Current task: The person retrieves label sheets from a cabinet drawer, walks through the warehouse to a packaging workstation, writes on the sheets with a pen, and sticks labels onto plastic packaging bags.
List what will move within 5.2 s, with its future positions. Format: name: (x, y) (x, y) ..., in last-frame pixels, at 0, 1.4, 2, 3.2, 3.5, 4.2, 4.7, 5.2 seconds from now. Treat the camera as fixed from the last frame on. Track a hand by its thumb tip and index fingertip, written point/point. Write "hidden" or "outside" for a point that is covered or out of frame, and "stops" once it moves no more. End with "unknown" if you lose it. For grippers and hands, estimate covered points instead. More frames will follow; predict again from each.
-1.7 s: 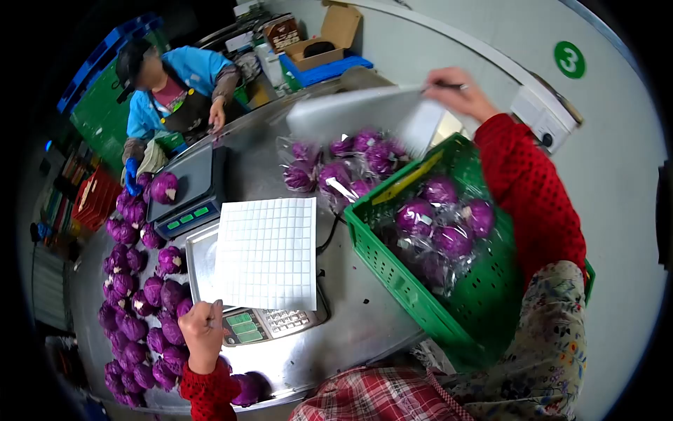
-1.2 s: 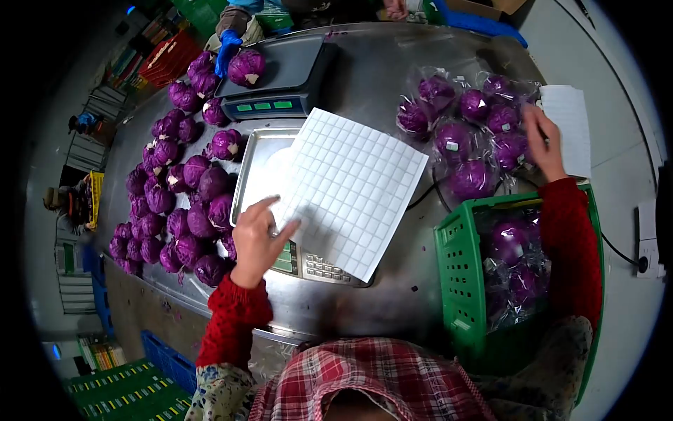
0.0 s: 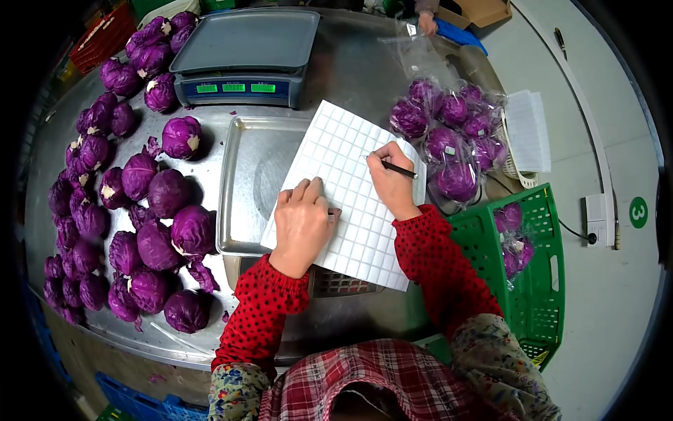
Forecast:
black pen: (395, 168) (390, 175) (395, 173) (404, 180) (405, 180) (436, 272) (515, 232) hidden
left hand: (330, 212)/(322, 205) (330, 211)/(321, 204) (329, 211)/(321, 205) (328, 212)/(321, 202) (328, 212)/(322, 203) (374, 276)/(360, 275) (411, 309)/(398, 292) (342, 340)/(333, 340)
right hand: (372, 156)/(377, 161) (367, 161)/(372, 167) (371, 162)/(377, 169) (382, 168)/(389, 174) (382, 169)/(388, 174) (397, 294)/(399, 300) (507, 253)/(476, 252) (557, 178)/(568, 166)

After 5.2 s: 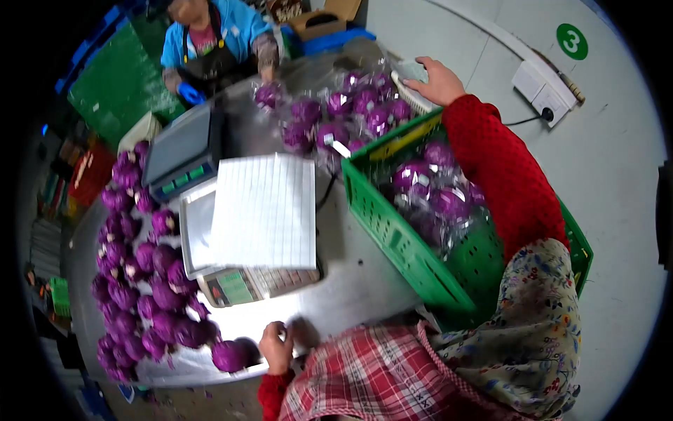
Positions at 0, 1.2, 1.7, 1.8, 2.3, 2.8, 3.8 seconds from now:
stack of clear plastic bags: hidden hidden (383, 274) (384, 277) (375, 281) (365, 278) (365, 291)
left hand: (289, 327)/(281, 329) (367, 333)/(359, 318) (371, 284)/(373, 274) (370, 285)/(373, 275) (365, 274)/(360, 263) (367, 267)/(355, 262) (352, 272)/(351, 262)
right hand: (409, 87)/(422, 67) (396, 296)/(399, 291) (394, 255)/(398, 244) (396, 244)/(404, 237) (391, 257)/(396, 250) (371, 294)/(374, 283) (373, 295)/(377, 286)

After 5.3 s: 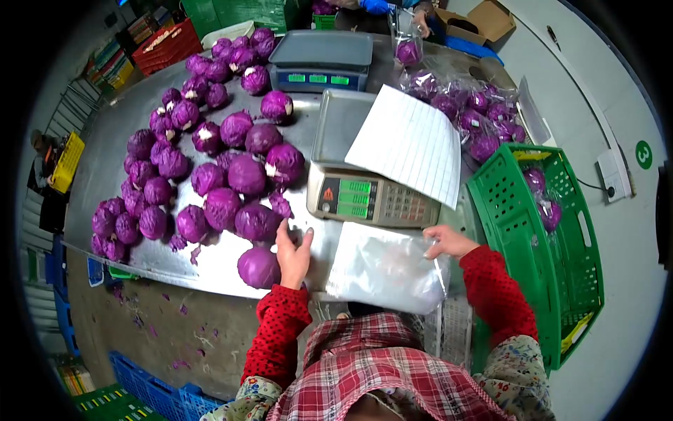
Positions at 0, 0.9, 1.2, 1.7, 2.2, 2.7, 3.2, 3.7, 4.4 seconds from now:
label sheet with green stickers and white grid back: (410, 143) (410, 143) (410, 143) (410, 143) (417, 123) (334, 90) (277, 172) (222, 160) (232, 269)
stack of clear plastic bags: (387, 266) (339, 233) (313, 235) (284, 230) (289, 247) (280, 249) stops
purple cabbage: (259, 267) (196, 258) (167, 258) stops
dark purple cabbage: (258, 222) (208, 219) (182, 227) stops
purple cabbage: (223, 207) (190, 193) (173, 191) stops
large purple cabbage: (247, 175) (236, 164) (224, 153) stops
left hand: (310, 232)/(286, 223) (262, 202)/(257, 182) (254, 196)/(249, 179) (228, 217)/(246, 221) (253, 260)/(254, 255) (242, 108)/(228, 50) (242, 111)/(248, 109) (147, 121)/(158, 112) (215, 270)/(210, 251)
right hand: (428, 254)/(432, 244) (383, 213)/(388, 202) (357, 215)/(362, 204) (325, 216)/(330, 207) (396, 159)/(401, 137) (390, 98)/(382, 93) (306, 166)/(300, 158) (333, 122)/(369, 83) (233, 283)/(222, 254)

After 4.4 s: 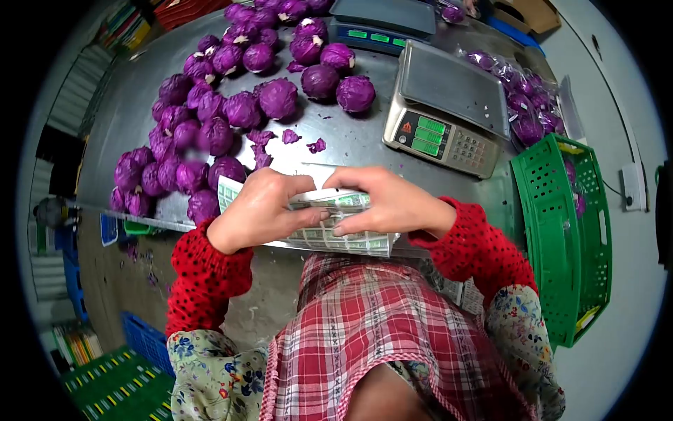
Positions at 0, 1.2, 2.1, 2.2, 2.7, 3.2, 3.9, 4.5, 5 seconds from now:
label sheet with green stickers and white grid back: (316, 219) (323, 293) (323, 237) (334, 251) (331, 234) (334, 235) (322, 235) (328, 233) (329, 234)
clear plastic bag: hidden (343, 201) (343, 201) (346, 199) (348, 137) (348, 137) (348, 137) hidden hidden
clear plastic bag: hidden hidden hidden hidden (341, 188) (341, 188) (346, 172) (352, 136) (352, 136)
left hand: (316, 221)/(306, 199) (325, 276)/(332, 280) (328, 229)/(331, 230) (338, 237)/(342, 237) (331, 210)/(334, 219) (329, 212)/(327, 221) (330, 213)/(324, 221) (329, 206)/(326, 217) (333, 218)/(339, 211)
right hand: (343, 234)/(329, 202) (344, 281)/(341, 271) (353, 213)/(362, 203) (355, 203)/(362, 200) (342, 219)/(341, 212) (348, 214)/(354, 209) (373, 157)/(379, 158) (342, 224)/(343, 218) (370, 185)/(374, 184)

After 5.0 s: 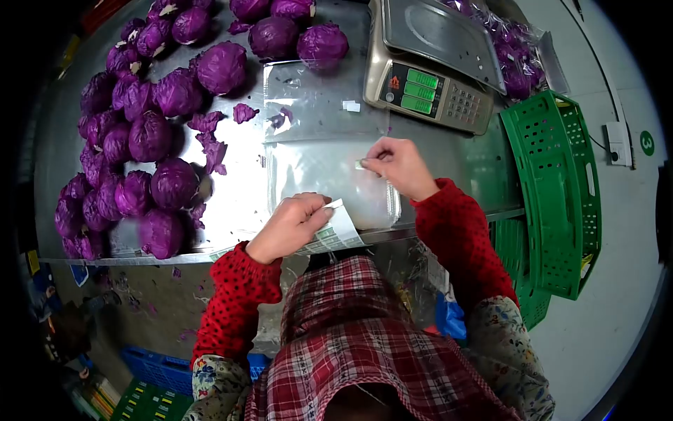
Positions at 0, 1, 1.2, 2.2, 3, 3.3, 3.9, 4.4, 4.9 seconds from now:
label sheet with green stickers and white grid back: (321, 234) (316, 229) (315, 229) (305, 230) (310, 236) (307, 234) (308, 231) (307, 232) (323, 242)
clear plastic bag: hidden (331, 170) (331, 170) (327, 108) (323, 101) (323, 101) hidden hidden hidden
left hand: (326, 215)/(330, 202) (302, 188)/(302, 204) (306, 190)/(306, 205) (301, 197)/(295, 210) (289, 192)/(291, 206) (303, 201)/(298, 212) (293, 182)/(294, 196) (297, 184)/(297, 197) (295, 191)/(293, 203)
right hand: (365, 162)/(369, 160) (335, 217)/(336, 206) (340, 219)/(338, 211) (402, 56)/(401, 61) (355, 174)/(359, 173) (351, 183)/(363, 167) (348, 219)/(349, 210) (349, 227)/(344, 219) (356, 181)/(367, 167)

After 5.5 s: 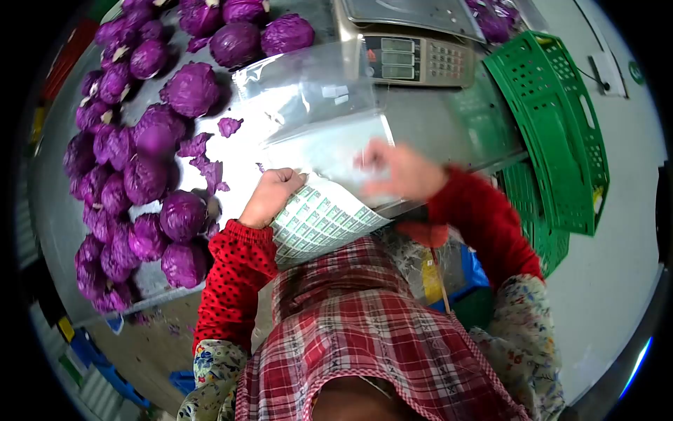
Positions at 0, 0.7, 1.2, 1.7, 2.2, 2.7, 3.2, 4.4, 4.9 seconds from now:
label sheet with green stickers and white grid back: (321, 219) (302, 251) (297, 243) (291, 239) (290, 262) (302, 234) (319, 226) (383, 257) (352, 226)
clear plastic bag: (326, 153) (326, 153) (326, 153) (326, 153) (325, 166) (322, 161) (327, 115) (315, 97) (315, 97)
left hand: (306, 177)/(305, 190) (310, 185)/(306, 193) (310, 195)/(306, 202) (309, 194)/(305, 202) (312, 235)/(310, 239) (317, 198)/(311, 205) (315, 189)/(314, 187) (334, 236)/(338, 240) (338, 199)/(337, 203)
right hand: (366, 177)/(370, 164) (351, 250)/(354, 246) (380, 188)/(383, 182) (339, 183)/(350, 167) (340, 177)/(349, 174) (352, 163)/(351, 166) (376, 125)/(373, 106) (429, 228)/(426, 229) (358, 154)/(363, 145)

